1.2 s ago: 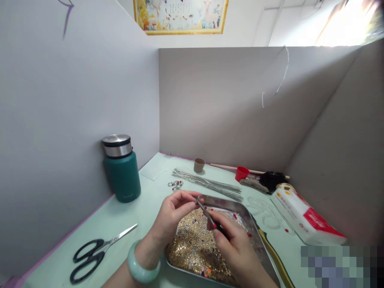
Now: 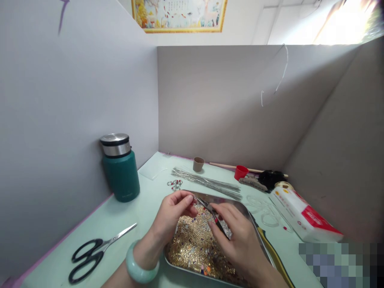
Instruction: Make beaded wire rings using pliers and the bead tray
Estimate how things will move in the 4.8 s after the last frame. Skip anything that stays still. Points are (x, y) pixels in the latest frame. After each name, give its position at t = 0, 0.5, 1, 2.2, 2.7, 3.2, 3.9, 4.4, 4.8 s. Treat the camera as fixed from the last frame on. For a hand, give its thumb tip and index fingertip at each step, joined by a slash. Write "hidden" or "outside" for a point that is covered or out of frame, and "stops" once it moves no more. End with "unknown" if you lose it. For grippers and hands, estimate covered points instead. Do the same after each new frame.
left hand: (194, 196)/(196, 199) (197, 197)/(197, 200) (195, 197)/(196, 198) (199, 203)/(199, 201) (198, 202)/(196, 200) (199, 205)/(202, 194) (200, 207)/(202, 194) (198, 203)/(196, 199) (197, 200)/(197, 199)
right hand: (215, 222)/(208, 207) (215, 223)/(209, 206) (211, 221)/(202, 210) (206, 220)/(199, 213) (206, 220)/(198, 213) (208, 220)/(200, 209) (210, 221)/(201, 209) (212, 219)/(203, 209) (210, 219)/(202, 222)

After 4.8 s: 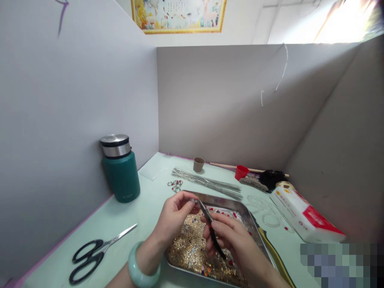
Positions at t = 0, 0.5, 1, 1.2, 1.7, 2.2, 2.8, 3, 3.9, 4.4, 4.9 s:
right hand: (210, 220)/(202, 222) (210, 219)/(202, 222) (210, 218)/(201, 221) (206, 219)/(201, 222) (205, 221)/(198, 223) (205, 221)/(196, 223) (204, 223)/(196, 223) (205, 222)/(197, 221) (205, 224)/(201, 234) (204, 222)/(198, 225) (205, 224)/(197, 219)

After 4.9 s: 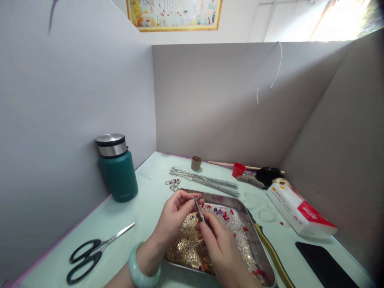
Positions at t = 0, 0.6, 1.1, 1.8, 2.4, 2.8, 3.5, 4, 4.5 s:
small black-handled pliers: (203, 220) (204, 221) (204, 219) (206, 218) (206, 218) (214, 215) (206, 221) (202, 223) (208, 220)
wire ring with red bead: (196, 198) (197, 198) (195, 198) (195, 196) (193, 197) (201, 213) (195, 200) (200, 201) (201, 207)
left hand: (196, 200)/(195, 200) (197, 200)/(196, 198) (195, 200)/(195, 199) (194, 199)/(194, 200) (191, 194)/(191, 194) (202, 207)/(198, 206) (196, 201)/(194, 200) (198, 203)/(196, 198) (202, 205)/(199, 201)
right hand: (201, 221)/(194, 216) (202, 220)/(195, 217) (202, 218)/(194, 215) (204, 220)/(196, 211) (205, 215)/(197, 215) (203, 215)/(204, 208) (202, 222)/(200, 222) (201, 220)/(192, 218) (201, 217)/(200, 221)

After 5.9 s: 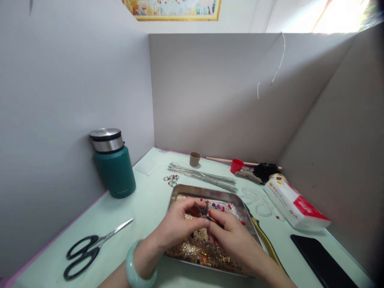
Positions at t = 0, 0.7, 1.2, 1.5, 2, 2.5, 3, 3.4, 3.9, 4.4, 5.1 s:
small black-handled pliers: (206, 218) (203, 218) (203, 215) (201, 215) (201, 220) (202, 218) (208, 215) (211, 214) (214, 230) (212, 236) (212, 236)
wire ring with red bead: (205, 216) (203, 215) (205, 216) (203, 212) (203, 210) (202, 205) (208, 203) (207, 202) (193, 196) (200, 205) (202, 208)
left hand: (210, 224)/(209, 210) (208, 221)/(206, 207) (209, 221)/(207, 206) (207, 217)/(207, 205) (205, 214)/(204, 203) (206, 217)/(205, 201) (215, 227)/(209, 221) (210, 224)/(206, 212) (199, 202)/(196, 192) (202, 212)/(204, 194) (206, 207)/(204, 216)
right hand: (207, 221)/(211, 235) (198, 231)/(191, 219) (199, 221)/(191, 207) (195, 218)/(189, 215) (193, 221)/(191, 226) (200, 218)/(199, 230) (205, 222)/(198, 226) (208, 215)/(203, 221) (211, 229)/(215, 240) (212, 206)/(206, 206) (205, 215)/(201, 204)

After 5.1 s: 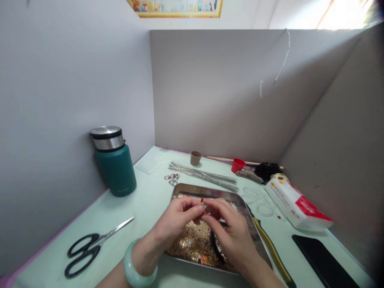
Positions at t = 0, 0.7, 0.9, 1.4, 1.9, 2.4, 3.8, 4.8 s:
wire ring with red bead: (203, 208) (205, 209) (206, 208) (207, 207) (204, 208) (209, 205) (198, 215) (209, 206)
left hand: (207, 207)/(205, 216) (205, 206)/(209, 219) (205, 207)/(208, 219) (207, 208)/(210, 213) (204, 203)/(207, 208) (185, 187)/(203, 185) (176, 182)/(210, 188) (183, 184)/(204, 188)
right hand: (207, 215)/(203, 203) (209, 208)/(207, 208) (210, 208)/(208, 210) (211, 204)/(208, 204) (206, 211)/(203, 201) (208, 205)/(206, 203) (196, 224)/(197, 220) (207, 210)/(208, 199)

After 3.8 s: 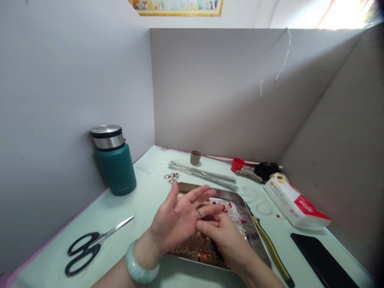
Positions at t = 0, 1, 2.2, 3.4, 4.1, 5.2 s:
wire ring with red bead: (199, 214) (210, 205) (200, 212) (200, 217) (205, 205) (204, 204)
left hand: (177, 181)/(210, 187) (183, 183)/(204, 187) (175, 181)/(211, 187) (176, 182)/(211, 188) (204, 203)/(207, 205) (205, 205)/(204, 205)
right hand: (196, 223)/(197, 219) (207, 209)/(208, 198) (198, 221)/(201, 208) (195, 227)/(192, 207) (206, 208)/(209, 200) (208, 205)/(206, 206)

